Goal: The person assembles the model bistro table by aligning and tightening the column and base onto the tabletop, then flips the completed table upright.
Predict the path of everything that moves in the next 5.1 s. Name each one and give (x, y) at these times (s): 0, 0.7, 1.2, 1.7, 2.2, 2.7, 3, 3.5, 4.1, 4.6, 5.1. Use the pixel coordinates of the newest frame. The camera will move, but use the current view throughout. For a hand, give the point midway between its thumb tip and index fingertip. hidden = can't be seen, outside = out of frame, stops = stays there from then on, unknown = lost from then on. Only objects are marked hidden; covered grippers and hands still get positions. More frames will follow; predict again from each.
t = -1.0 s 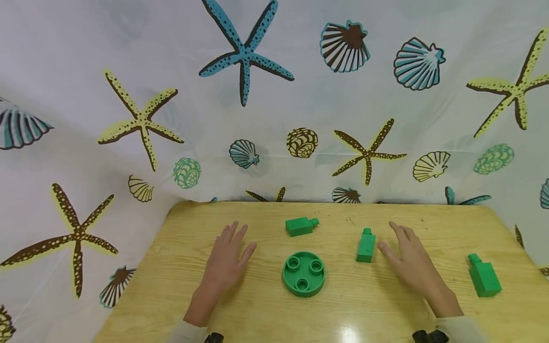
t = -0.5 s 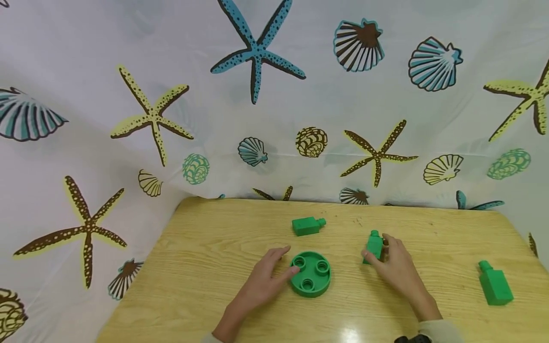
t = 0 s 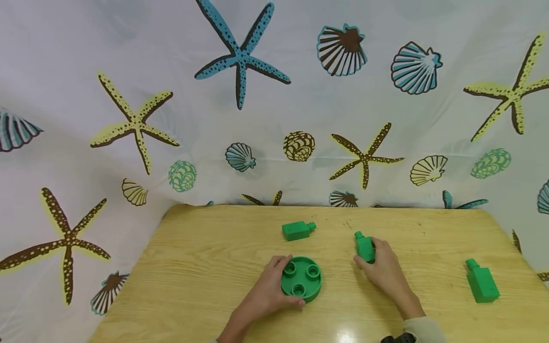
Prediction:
green block leg with threaded tip: (365, 248) (367, 247) (356, 247) (341, 252) (335, 258) (332, 263) (328, 266) (325, 270) (325, 274) (323, 276) (317, 277)
right hand: (340, 239) (342, 240) (335, 235) (326, 238) (319, 242) (313, 246) (308, 251) (304, 254) (309, 258) (310, 257) (305, 260)

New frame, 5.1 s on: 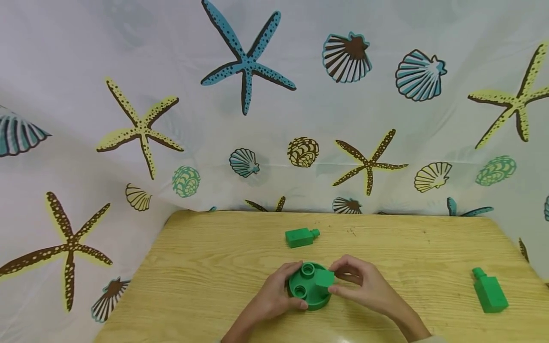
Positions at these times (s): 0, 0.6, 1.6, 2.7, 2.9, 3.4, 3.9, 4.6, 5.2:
left hand: (290, 269) (290, 270) (290, 269) (289, 270) (289, 270) (289, 270) (289, 269) (312, 266) (315, 268)
right hand: (309, 267) (303, 264) (306, 257) (316, 266) (314, 268) (308, 268) (308, 269) (310, 233) (284, 226)

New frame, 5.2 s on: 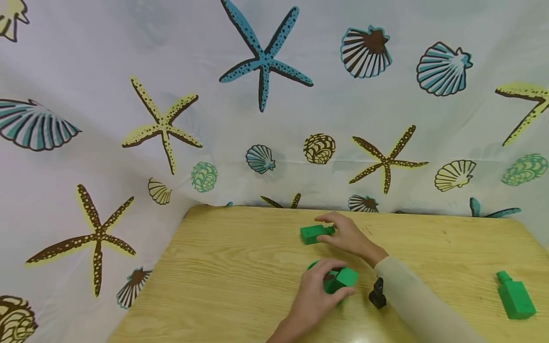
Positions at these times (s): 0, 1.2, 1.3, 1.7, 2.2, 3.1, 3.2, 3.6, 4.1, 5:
round green base with three sockets: (325, 279) (320, 274) (322, 272) (326, 269) (334, 271) stops
green block leg with threaded tip: (343, 281) (314, 279) (311, 275) (312, 270) (318, 265) stops
green block leg with threaded tip: (316, 233) (359, 233) (363, 235) (369, 243) (367, 249) (354, 262) (353, 262) (354, 263) (352, 267) (352, 269)
left hand: (330, 265) (306, 266) (304, 264) (302, 256) (305, 249) stops
right hand: (298, 223) (331, 222) (335, 223) (348, 225) (349, 233) (337, 245) (336, 245) (336, 248) (334, 254) (336, 255)

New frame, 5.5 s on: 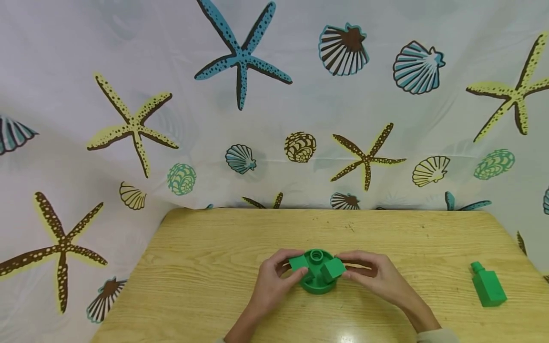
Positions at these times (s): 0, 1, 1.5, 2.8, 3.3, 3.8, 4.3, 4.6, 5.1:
right hand: (320, 256) (307, 256) (308, 253) (313, 245) (318, 249) (319, 257) (312, 258) stops

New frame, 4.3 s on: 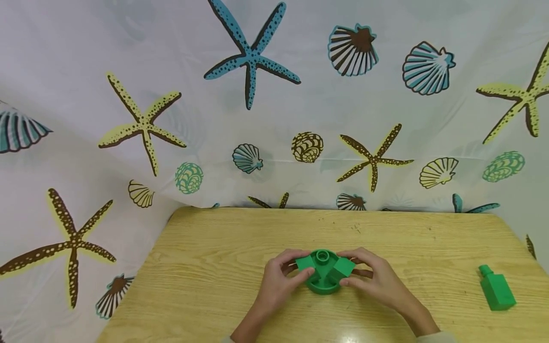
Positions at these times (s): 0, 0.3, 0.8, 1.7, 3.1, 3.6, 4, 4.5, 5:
green block leg with threaded tip: (307, 267) (308, 267) (307, 267) (306, 265) (316, 244) (315, 243) (320, 241) (323, 241) (324, 241)
green block leg with threaded tip: (341, 270) (341, 270) (341, 270) (343, 269) (324, 274) (321, 271) (313, 268) stops
green block leg with threaded tip: (497, 290) (497, 290) (497, 290) (497, 290) (496, 289) (479, 273) (446, 263) (410, 255) (388, 248)
left hand: (294, 251) (295, 251) (295, 250) (329, 253) (305, 258) (310, 260) (302, 257) (300, 252) (300, 250)
right hand: (318, 258) (318, 259) (319, 257) (401, 252) (462, 273) (441, 257) (410, 248) (383, 242) (363, 233)

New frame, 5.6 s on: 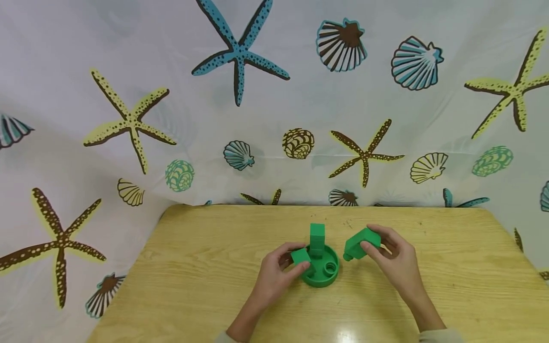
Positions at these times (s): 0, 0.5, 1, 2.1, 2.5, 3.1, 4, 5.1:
green block leg with threaded tip: (362, 244) (346, 251) (337, 255) (336, 259) (338, 260) (334, 264) (325, 261) (328, 257)
right hand: (341, 229) (327, 235) (318, 240) (313, 246) (319, 247) (321, 251) (307, 248) (306, 244)

